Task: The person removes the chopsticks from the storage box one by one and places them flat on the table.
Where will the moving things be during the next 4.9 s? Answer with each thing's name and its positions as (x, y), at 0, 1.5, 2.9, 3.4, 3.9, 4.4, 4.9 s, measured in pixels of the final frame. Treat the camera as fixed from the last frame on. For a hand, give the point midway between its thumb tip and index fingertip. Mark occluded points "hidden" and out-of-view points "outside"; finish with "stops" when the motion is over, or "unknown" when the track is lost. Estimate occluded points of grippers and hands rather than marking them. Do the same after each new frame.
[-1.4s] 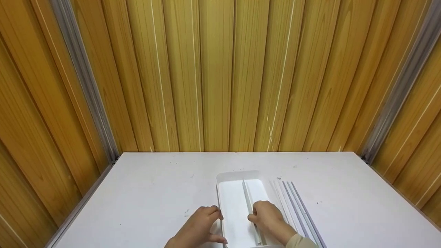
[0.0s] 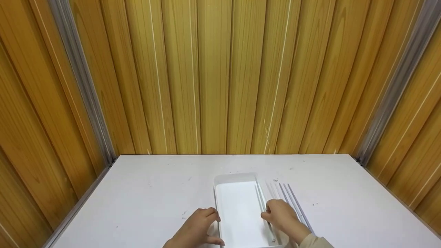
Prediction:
pale gray-green chopstick: (265, 209) (281, 207) (294, 214) (299, 213) (304, 214) (307, 214) (308, 215)
right hand: (270, 219) (287, 219) (300, 225) (307, 225) (311, 226) (314, 226) (315, 227)

